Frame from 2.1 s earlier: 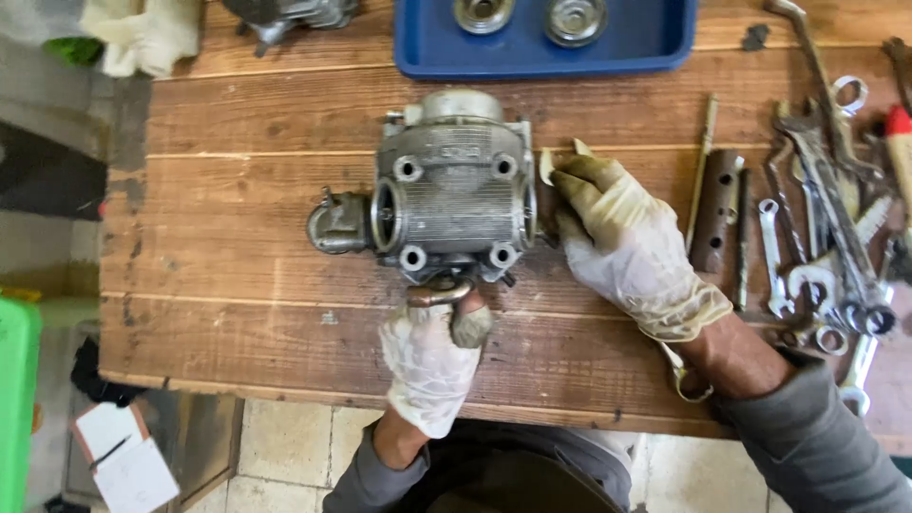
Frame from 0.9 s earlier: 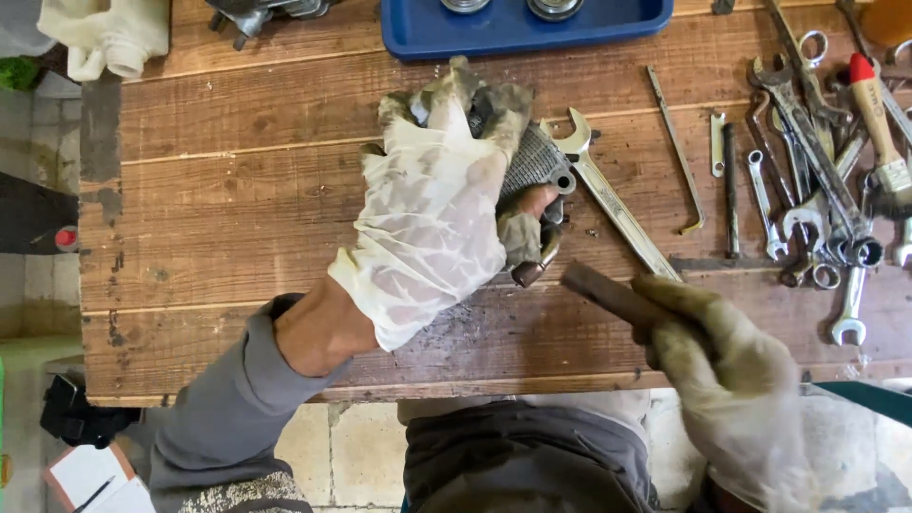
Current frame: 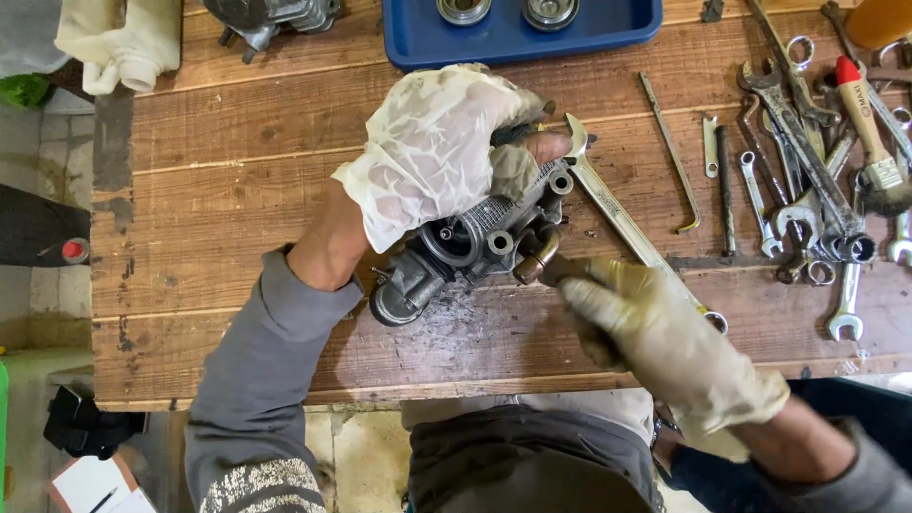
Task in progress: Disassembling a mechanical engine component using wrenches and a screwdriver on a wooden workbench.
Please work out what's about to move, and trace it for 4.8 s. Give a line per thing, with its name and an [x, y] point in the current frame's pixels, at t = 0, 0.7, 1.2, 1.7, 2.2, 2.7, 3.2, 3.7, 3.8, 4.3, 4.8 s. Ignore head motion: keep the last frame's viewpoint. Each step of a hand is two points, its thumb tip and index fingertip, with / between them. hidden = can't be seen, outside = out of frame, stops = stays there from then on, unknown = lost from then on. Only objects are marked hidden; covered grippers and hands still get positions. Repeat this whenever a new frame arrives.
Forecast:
rusty tubular socket wrench: [587, 282] [590, 272] [579, 277] [577, 263] [578, 268] [576, 272] [575, 274] [591, 279] [599, 283] [656, 135] [595, 75]
left hand: [559, 143]/[484, 150] [570, 141]/[493, 148] [560, 143]/[504, 144] [560, 132]/[480, 150] [556, 131]/[490, 146] [557, 134]/[487, 148] [557, 135]/[495, 146] [557, 133]/[492, 147] [556, 133]/[506, 130] [607, 58]/[622, 64] [492, 43]/[545, 29]
right hand: [564, 284]/[578, 315] [560, 266]/[552, 295] [551, 293]/[561, 265] [554, 279]/[556, 253] [555, 263]/[543, 264] [546, 280]/[541, 244] [545, 284]/[538, 242] [588, 295]/[581, 264] [614, 305]/[612, 273] [672, 168]/[676, 126] [613, 104]/[603, 62]

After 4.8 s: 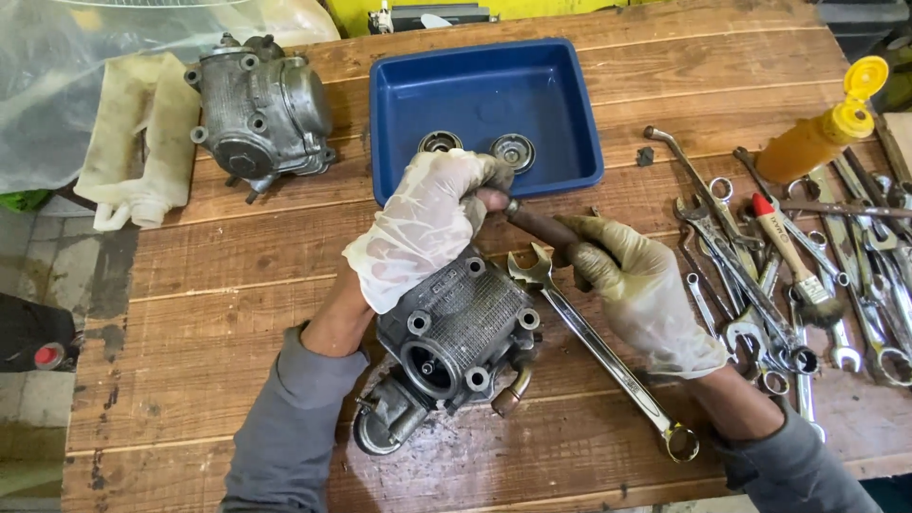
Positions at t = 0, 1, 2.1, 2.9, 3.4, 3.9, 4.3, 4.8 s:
grey finned cylinder head with intake elbow: [453, 325] [453, 325] [468, 316] [462, 308] [438, 306] [437, 313] [427, 313] [426, 317]
rusty tubular socket wrench: [551, 232] [614, 216] [603, 231] [593, 238] [584, 262] [573, 266] [585, 267] [585, 271]
white spark plug: [502, 204] [472, 168] [506, 190] stops
left hand: [465, 207]/[507, 197] [454, 175]/[468, 142] [538, 428]/[502, 272] [494, 447]/[513, 307] [533, 336]/[496, 236] [458, 376]/[528, 292] [480, 378]/[461, 245] [445, 412]/[488, 286]
right hand: [569, 253]/[558, 218] [634, 227]/[614, 215] [619, 236]/[601, 248] [607, 243]/[586, 243] [588, 270]/[565, 237] [573, 278]/[582, 236] [578, 286]/[602, 255] [579, 286]/[598, 257]

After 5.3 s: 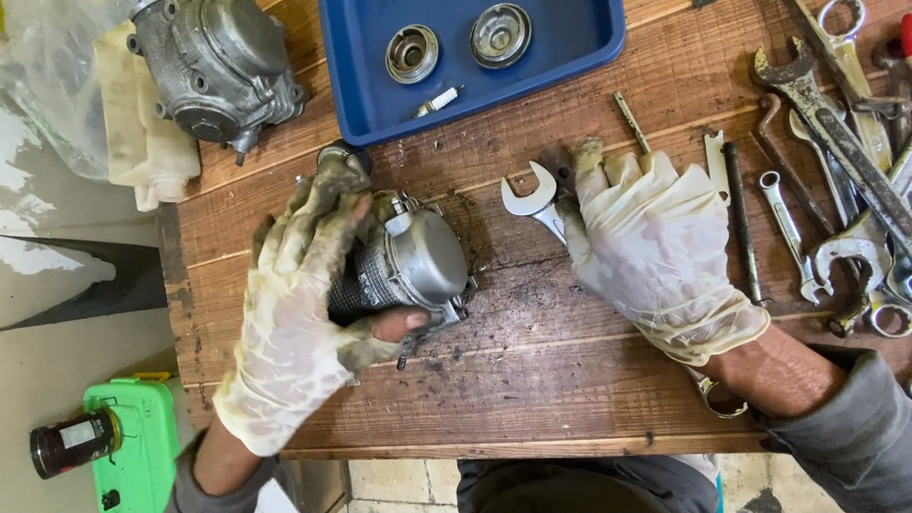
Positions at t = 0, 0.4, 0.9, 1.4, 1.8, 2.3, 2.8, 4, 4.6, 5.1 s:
grey finned cylinder head with intake elbow: [388, 268] [392, 267] [371, 276] [368, 284] [374, 278] [374, 279] [370, 281] [382, 312] [397, 341] [395, 348]
left hand: [424, 327]/[364, 201] [384, 294]/[360, 216] [338, 284]/[333, 218] [409, 296]/[359, 218] [481, 294]/[371, 202] [461, 332]/[391, 238] [461, 333]/[394, 234] [458, 401]/[423, 289] [477, 444]/[449, 335] [471, 447]/[444, 345]
right hand: [569, 207]/[597, 138] [567, 212]/[596, 138] [567, 210]/[586, 143] [560, 205]/[587, 160] [560, 206]/[590, 149] [563, 211]/[589, 145] [541, 118]/[544, 16] [409, 216]/[416, 192] [460, 301]/[464, 294] [720, 205]/[740, 178]

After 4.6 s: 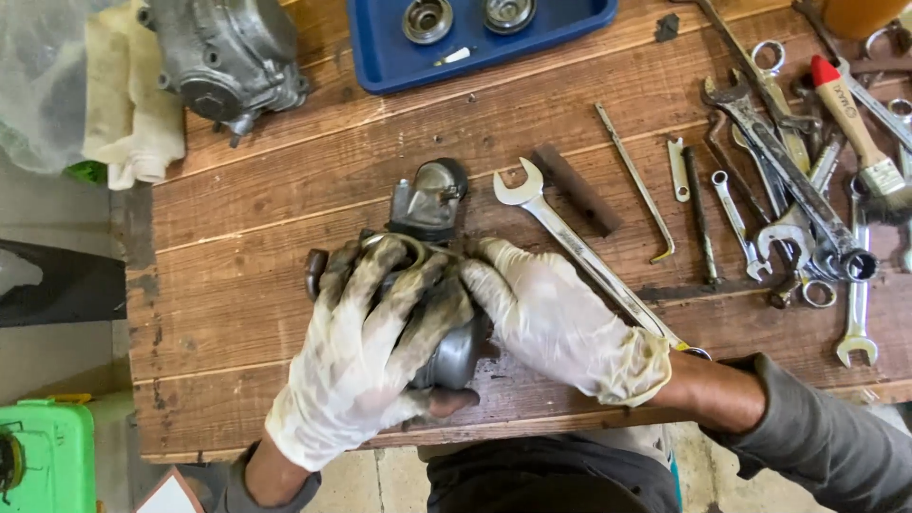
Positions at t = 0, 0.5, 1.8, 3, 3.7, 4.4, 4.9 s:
grey finned cylinder head with intake elbow: [408, 302] [406, 308] [413, 306] [312, 270] [292, 287] [382, 324] [381, 319]
small chrome combination wrench: [738, 225] hidden [599, 268] [738, 208] stops
left hand: [480, 402]/[457, 296] [474, 404]/[454, 304] [501, 394]/[454, 270] [258, 282]/[281, 196] [229, 308]/[252, 237] [322, 351]/[362, 236] [374, 331]/[353, 237]
right hand: [468, 266]/[465, 269] [683, 198]/[697, 177] [593, 290]/[566, 260] [544, 328]/[539, 280] [356, 382]/[369, 289] [569, 396]/[572, 330] [767, 268]/[766, 232]

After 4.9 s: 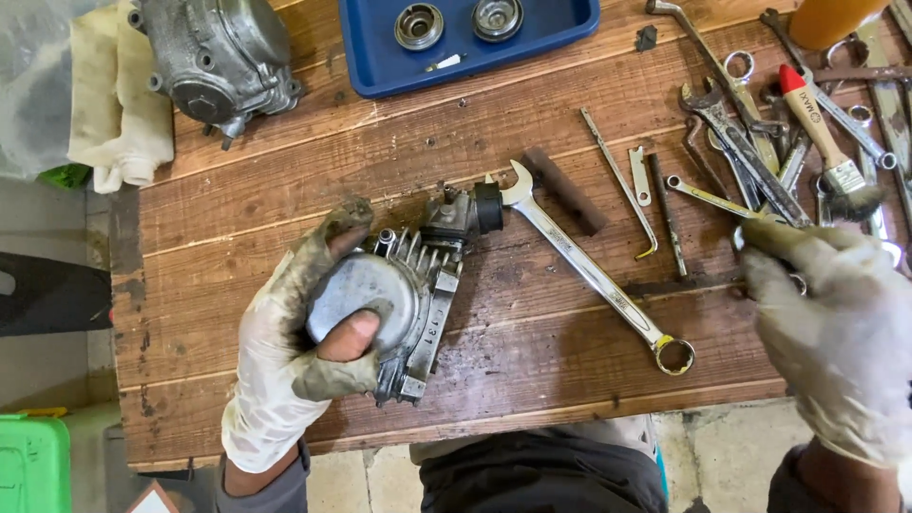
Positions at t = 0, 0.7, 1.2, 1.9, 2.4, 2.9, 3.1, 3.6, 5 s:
grey finned cylinder head with intake elbow: [382, 306] [367, 321] [339, 343] [287, 371] [322, 331] [323, 333] [323, 332] [314, 337] [309, 339]
thin L-shaped offset screwdriver: [620, 182] hidden hidden [393, 129] [473, 232] [479, 247] [478, 251] [481, 289] [505, 180]
left hand: [376, 318]/[354, 229] [360, 333]/[356, 226] [352, 240]/[376, 168] [268, 326]/[368, 249] [338, 364]/[347, 215] [344, 357]/[355, 233] [345, 356]/[354, 238] [332, 355]/[351, 240] [312, 358]/[326, 211]

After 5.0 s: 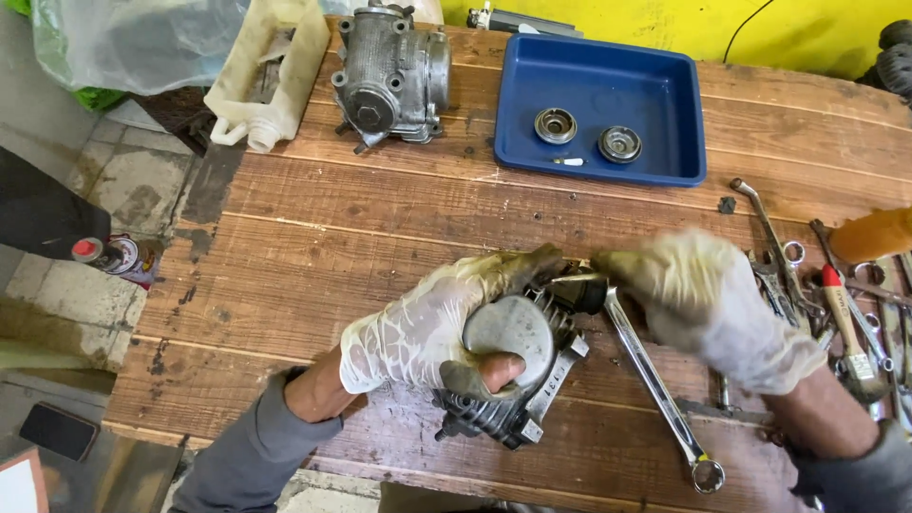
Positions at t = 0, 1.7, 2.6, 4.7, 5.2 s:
thin L-shaped offset screwdriver: [620, 274] [623, 264] [531, 383] [628, 312] [629, 264]
left hand: [520, 374]/[561, 255] [472, 398]/[548, 269] [471, 389]/[537, 264] [478, 392]/[542, 275] [493, 331]/[536, 251]
right hand: [614, 253]/[588, 251] [654, 302]/[644, 282] [523, 501]/[505, 432] [704, 355]/[660, 332] [683, 269]/[635, 250]

